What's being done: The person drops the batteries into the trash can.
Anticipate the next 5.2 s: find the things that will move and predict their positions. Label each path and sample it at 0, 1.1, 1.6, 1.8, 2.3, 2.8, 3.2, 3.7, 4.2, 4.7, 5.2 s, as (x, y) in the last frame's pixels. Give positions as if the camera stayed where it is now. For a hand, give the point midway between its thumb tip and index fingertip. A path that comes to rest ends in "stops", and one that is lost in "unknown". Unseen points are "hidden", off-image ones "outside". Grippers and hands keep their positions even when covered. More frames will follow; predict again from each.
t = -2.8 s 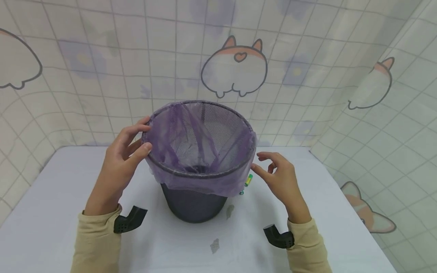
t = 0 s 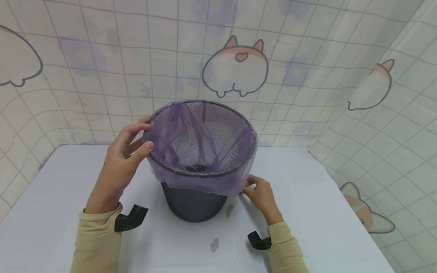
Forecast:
green and yellow battery: (242, 193) hidden (247, 185) (249, 180) (259, 168) (258, 166) (260, 162) (265, 159) (268, 154) (268, 141) (260, 134)
right hand: (240, 182) (240, 188) (242, 183) (247, 179) (258, 170) (258, 168) (261, 166) (265, 162) (268, 158) (267, 145) (262, 140)

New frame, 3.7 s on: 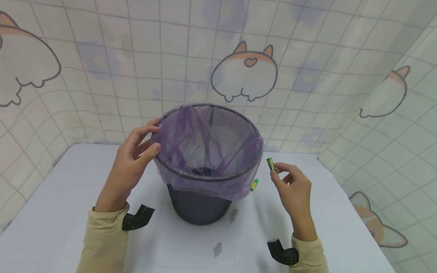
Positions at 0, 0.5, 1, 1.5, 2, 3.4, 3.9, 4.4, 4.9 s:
green and yellow battery: (271, 165) (275, 160) (274, 146) (268, 140) (265, 136) hidden hidden hidden hidden
right hand: (271, 168) (274, 163) (274, 150) (268, 145) (266, 141) (253, 141) (259, 142) (263, 144) (264, 146)

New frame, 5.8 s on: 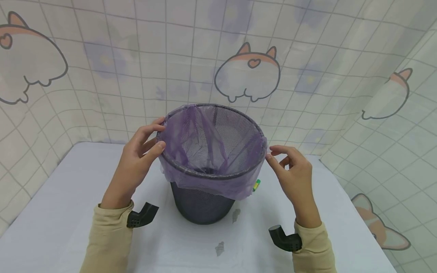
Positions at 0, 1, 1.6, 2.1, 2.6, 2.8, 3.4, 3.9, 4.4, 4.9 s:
right hand: (267, 152) (267, 158) (267, 160) (265, 163) (263, 166) (262, 167) (260, 172) (259, 173) (255, 177) (254, 180)

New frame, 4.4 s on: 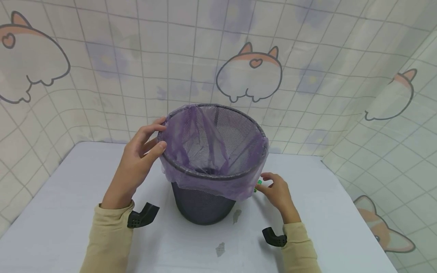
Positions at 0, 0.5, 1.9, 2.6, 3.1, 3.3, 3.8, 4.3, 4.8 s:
green and yellow battery: (258, 185) (258, 184) (258, 185) (260, 179) (264, 174) (265, 173) (269, 169) (272, 166) (274, 165)
right hand: (256, 178) (255, 181) (254, 183) (256, 177) (260, 172) (261, 171) (265, 169) (267, 167) (270, 165)

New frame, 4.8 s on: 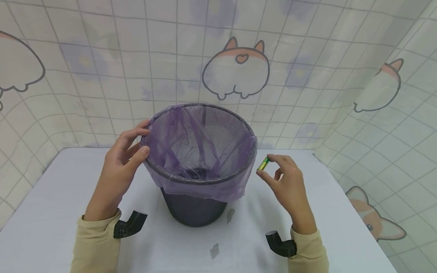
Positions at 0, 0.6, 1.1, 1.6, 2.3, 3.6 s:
green and yellow battery: (264, 164) (265, 163) (267, 163) (270, 159) (263, 145) hidden
right hand: (261, 164) (262, 164) (264, 164) (266, 158) (260, 146) (239, 142)

